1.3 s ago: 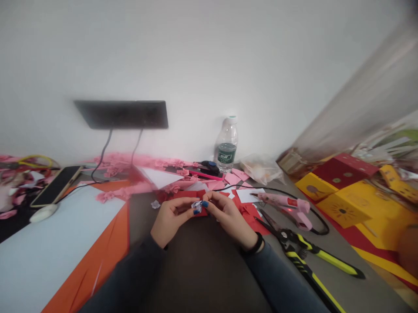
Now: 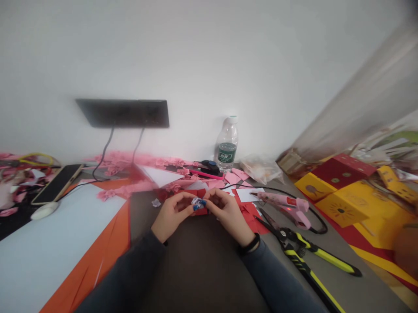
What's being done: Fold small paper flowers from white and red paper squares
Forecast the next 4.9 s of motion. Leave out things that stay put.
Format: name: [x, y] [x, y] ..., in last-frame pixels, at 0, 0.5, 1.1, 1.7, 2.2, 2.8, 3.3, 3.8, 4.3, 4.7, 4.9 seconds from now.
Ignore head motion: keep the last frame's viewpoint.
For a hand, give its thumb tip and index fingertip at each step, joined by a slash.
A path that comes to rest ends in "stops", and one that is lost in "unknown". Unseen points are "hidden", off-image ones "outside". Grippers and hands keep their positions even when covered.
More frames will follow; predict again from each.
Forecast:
left hand: [199, 206]/[198, 200] [200, 210]/[204, 203] [195, 199]/[195, 195] [197, 207]/[196, 198] [198, 211]/[201, 203] [200, 213]/[203, 204] [200, 213]/[199, 202] [200, 211]/[200, 204] [198, 208]/[197, 200] [200, 215]/[201, 206] [200, 214]/[199, 204]

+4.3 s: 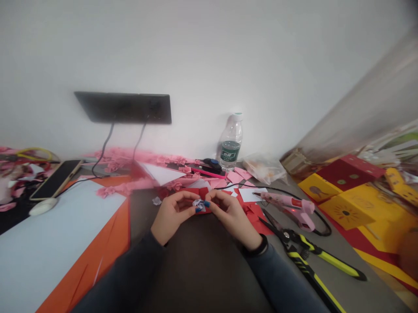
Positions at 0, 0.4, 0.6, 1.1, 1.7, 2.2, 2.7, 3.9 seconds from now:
small white paper flower: [200, 206] [202, 212] [203, 209] [198, 202] [201, 207] [195, 198] [199, 200] [193, 203]
left hand: [200, 208]/[199, 199] [202, 215]/[203, 205] [202, 214]/[202, 204] [200, 205]/[194, 200] [202, 211]/[195, 205] [197, 200]/[193, 194] stops
right hand: [205, 201]/[207, 206] [206, 207]/[210, 202] [207, 202]/[210, 200] [204, 201]/[205, 204] [203, 206]/[209, 205] [209, 196]/[207, 195] [206, 199]/[205, 202] [216, 193]/[209, 193]

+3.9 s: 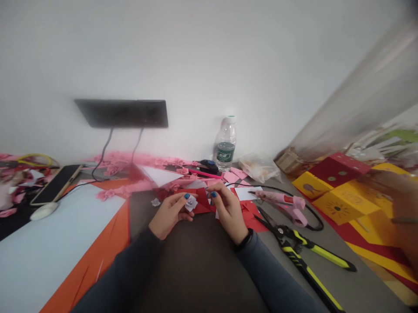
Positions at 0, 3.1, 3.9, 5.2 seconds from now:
small white paper flower: [191, 203] [154, 202] stops
left hand: [193, 197]/[197, 197] outside [196, 207]/[206, 192] [188, 202]/[198, 183]
right hand: [212, 192]/[206, 192] [233, 185]/[234, 202] [232, 185]/[231, 202] [197, 193]/[204, 206]

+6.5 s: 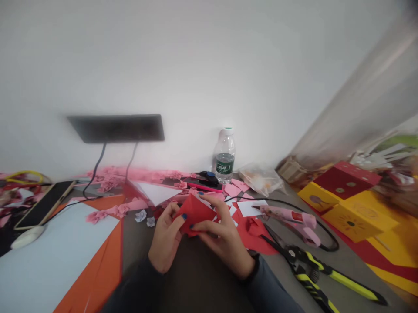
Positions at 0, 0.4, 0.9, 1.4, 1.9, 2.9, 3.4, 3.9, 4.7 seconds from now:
red paper square: [195, 214] [198, 221] [192, 226] [199, 225] [201, 224] [195, 216] [196, 213] [196, 214] [222, 197]
left hand: [189, 213]/[183, 216] [198, 219]/[204, 213] [194, 214]/[196, 213] [202, 224]/[208, 223] [200, 220]/[207, 223] [190, 210]/[192, 209] [186, 208]/[183, 214] [185, 209]/[183, 215] [189, 212]/[186, 193]
right hand: [198, 227]/[192, 231] [200, 220]/[205, 226] [190, 239]/[192, 243] [200, 220]/[206, 221] [203, 217]/[211, 223] [203, 220]/[204, 214] [205, 213]/[202, 203] [207, 213]/[207, 218] [227, 198]/[224, 202]

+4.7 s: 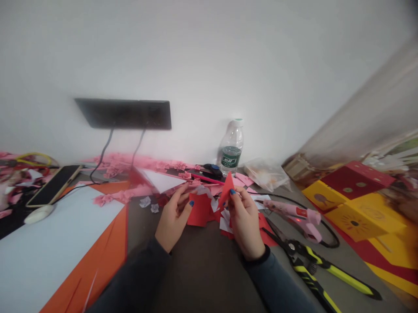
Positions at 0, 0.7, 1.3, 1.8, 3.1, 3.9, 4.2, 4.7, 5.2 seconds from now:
red paper square: [227, 189] [192, 203] [199, 213] [201, 214] [204, 220] [205, 222] [205, 222] [200, 212] [202, 216]
left hand: [193, 200]/[190, 183] [189, 194]/[188, 192] [201, 208]/[208, 205] [197, 208]/[203, 206] [201, 213]/[206, 228] [205, 214]/[209, 228] [204, 216]/[208, 229] [198, 206]/[206, 216] [199, 209]/[207, 224]
right hand: [231, 190]/[228, 193] [212, 213]/[195, 212] [202, 208]/[206, 213] [205, 205]/[210, 212] [204, 208]/[205, 213] [204, 210]/[206, 215] [203, 209]/[207, 216] [207, 203]/[209, 203] [208, 205]/[212, 214]

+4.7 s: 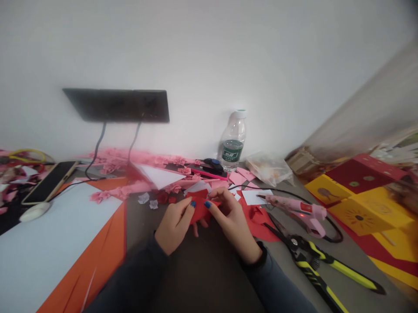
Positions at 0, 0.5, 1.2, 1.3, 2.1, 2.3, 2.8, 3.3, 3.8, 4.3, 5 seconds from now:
red paper square: [200, 209] [202, 213] [202, 216] [202, 216] [204, 217] [204, 217] [203, 217] [203, 217] [200, 209] [201, 211] [197, 206]
left hand: [198, 202]/[206, 212] [199, 205]/[207, 221] [200, 211]/[211, 213] [200, 211]/[213, 212] [200, 212]/[217, 212] [201, 211]/[216, 211] [200, 211]/[213, 212] [199, 209]/[210, 214] [193, 206]/[204, 199] [195, 208]/[206, 201] [186, 198]/[193, 197]
right hand: [207, 199]/[209, 199] [208, 201]/[212, 211] [208, 206]/[215, 216] [207, 206]/[215, 215] [210, 204]/[215, 215] [210, 205]/[216, 216] [209, 206]/[215, 215] [207, 206]/[206, 210] [205, 203]/[207, 199] [205, 203]/[205, 208] [204, 203]/[210, 210]

